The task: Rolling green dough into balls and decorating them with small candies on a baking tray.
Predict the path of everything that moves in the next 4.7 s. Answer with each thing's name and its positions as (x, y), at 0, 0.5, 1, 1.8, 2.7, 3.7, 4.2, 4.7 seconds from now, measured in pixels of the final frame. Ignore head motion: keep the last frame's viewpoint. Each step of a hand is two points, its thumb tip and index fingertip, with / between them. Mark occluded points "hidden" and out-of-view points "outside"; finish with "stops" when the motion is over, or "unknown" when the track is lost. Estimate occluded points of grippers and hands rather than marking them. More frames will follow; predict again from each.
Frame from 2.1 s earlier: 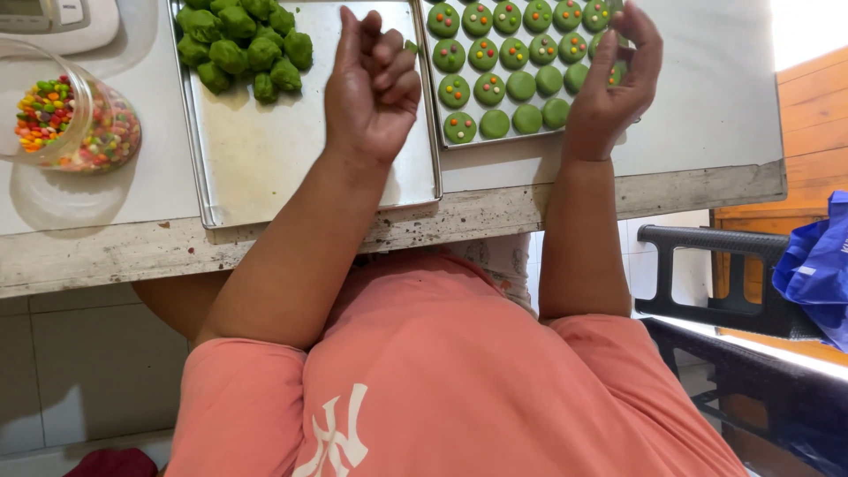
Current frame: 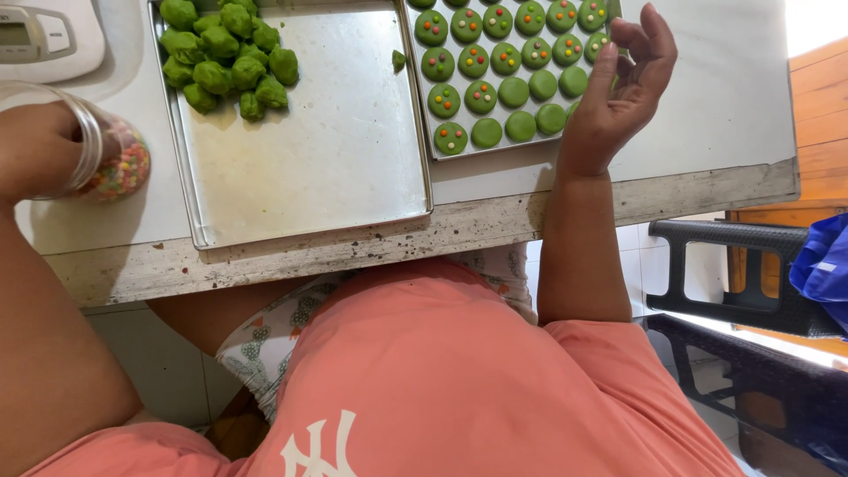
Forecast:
right hand: (615, 50)/(649, 15) (609, 49)/(637, 15) (608, 51)/(634, 17) (605, 51)/(624, 20) (444, 88)/(445, 85) (578, 63)/(576, 60) (528, 80)/(532, 84) (529, 86)/(525, 80)

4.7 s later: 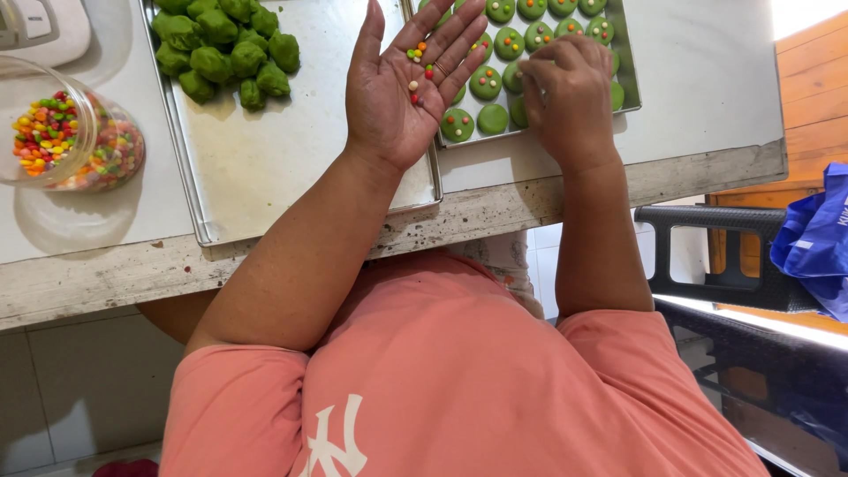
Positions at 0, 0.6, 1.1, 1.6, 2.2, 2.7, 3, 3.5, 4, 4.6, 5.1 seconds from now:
handful of small colorful candies: (419, 68) (423, 94) (422, 97) (424, 81) stops
left hand: (376, 6)/outside (388, 6)/(473, 4) (385, 7)/(477, 1) (383, 7)/(460, 4) (383, 8)/(454, 3) (381, 8)/(454, 4) (383, 8)/(454, 5) (382, 8)/(454, 2) (381, 8)/(452, 3) (381, 8)/(452, 3) (379, 5)/outside
right hand: (527, 71)/(524, 66) (428, 76)/(424, 45) (423, 64)/(427, 72) (501, 45)/(508, 35) (539, 73)/(541, 54) (538, 77)/(537, 39) (543, 75)/(536, 42) (525, 69)/(519, 29) (537, 62)/(536, 22) (535, 63)/(539, 21) (533, 75)/(539, 31)

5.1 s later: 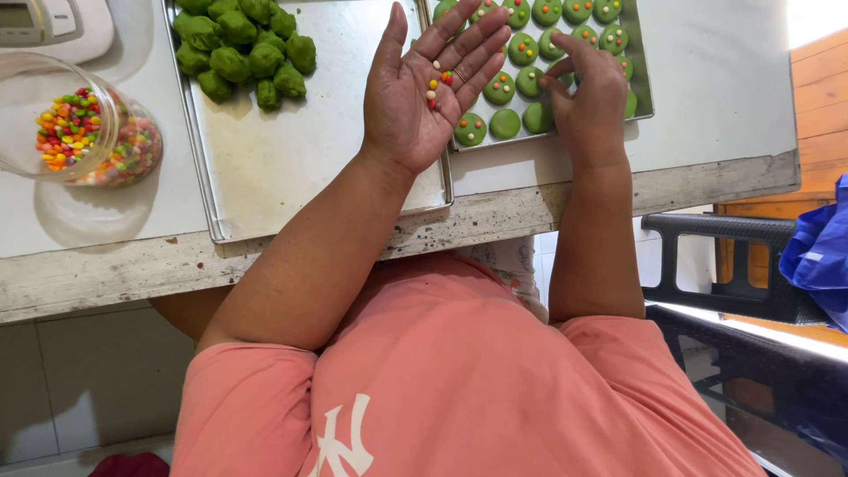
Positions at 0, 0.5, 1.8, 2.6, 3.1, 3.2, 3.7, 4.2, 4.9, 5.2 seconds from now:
left hand: (399, 9)/(478, 2) (387, 11)/outside stops
right hand: (547, 80)/(554, 38) (492, 60)/(492, 53) (538, 88)/(538, 87) (538, 82)/(542, 79) (481, 66)/(486, 65) (459, 74)/(462, 71) (457, 72)/(458, 82) (475, 74)/(475, 76) (567, 61)/(571, 62) (567, 69)/(561, 66)

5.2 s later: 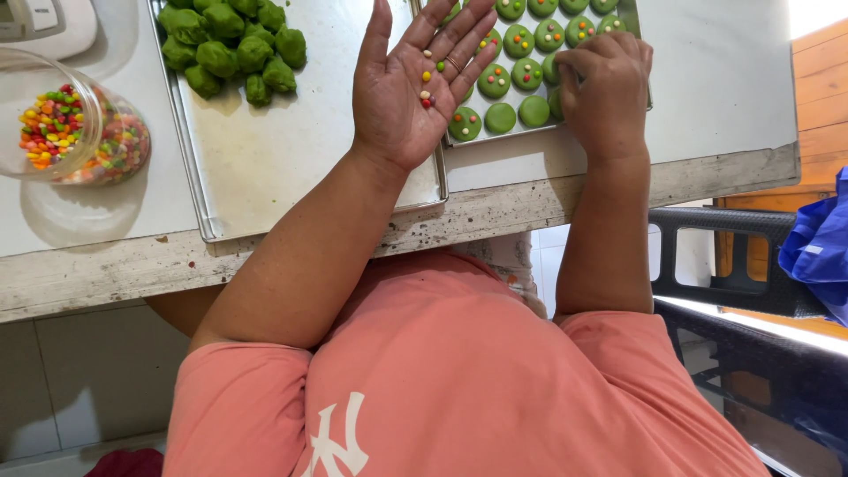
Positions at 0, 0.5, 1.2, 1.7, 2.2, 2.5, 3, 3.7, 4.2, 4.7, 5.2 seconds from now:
handful of small colorful candies: (429, 80) (431, 83) (436, 96) (431, 90) (431, 89) (431, 89) (431, 105) (429, 94) (430, 95) (426, 103) (424, 113)
right hand: (564, 62)/(558, 59) (467, 51)/(465, 46) (463, 53)/(465, 54) (578, 66)/(583, 64) (603, 51)/(595, 44) (522, 56)/(519, 49) (438, 75)/(436, 83) (564, 70)/(566, 67) (553, 49)/(547, 41) (432, 92)/(426, 93) (434, 89)/(438, 87)

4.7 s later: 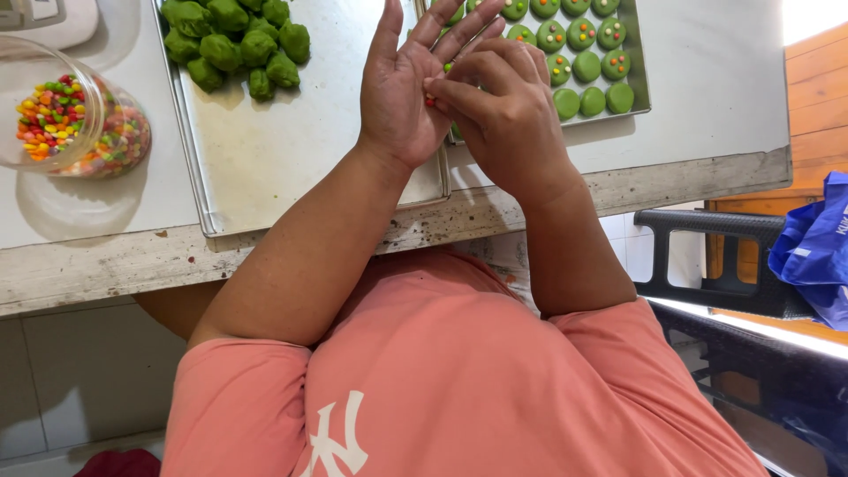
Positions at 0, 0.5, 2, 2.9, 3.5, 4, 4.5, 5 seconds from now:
right hand: (438, 88)/(432, 89) (441, 84)/(445, 83) (502, 50)/(500, 44) (599, 32)/(602, 36) (605, 66)/(609, 61) (610, 67)/(606, 53) (454, 98)/(451, 94) (428, 92)/(428, 100)

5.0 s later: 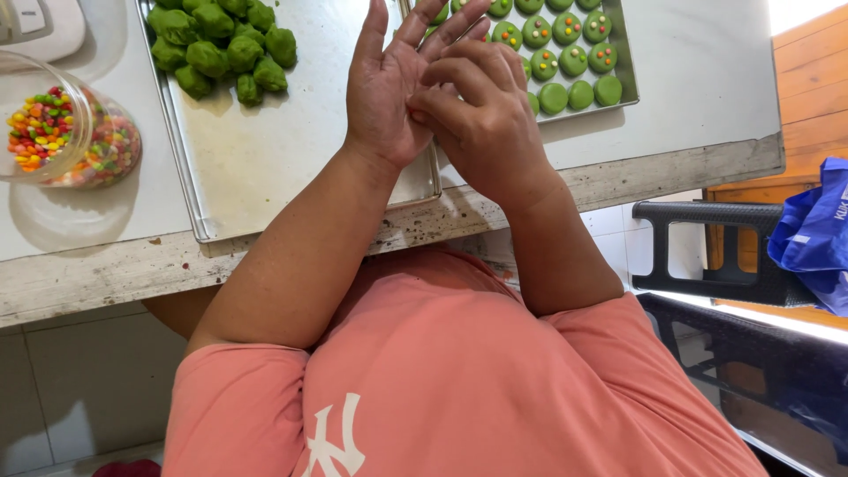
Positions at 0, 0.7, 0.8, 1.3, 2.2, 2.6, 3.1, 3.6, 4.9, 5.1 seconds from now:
left hand: (379, 6)/outside (383, 2)/outside (387, 1)/outside (384, 2)/outside outside outside (69, 100)/(61, 115) (107, 123)/(77, 119) unknown
right hand: (414, 92)/(415, 100) (590, 45)/(586, 44) (599, 60)/(596, 58) (582, 59)/(584, 55) (630, 64)/(615, 41) (667, 48)/(660, 28) (659, 49)/(648, 30) (652, 56)/(640, 35) (650, 54)/(636, 34) (647, 52)/(633, 34)

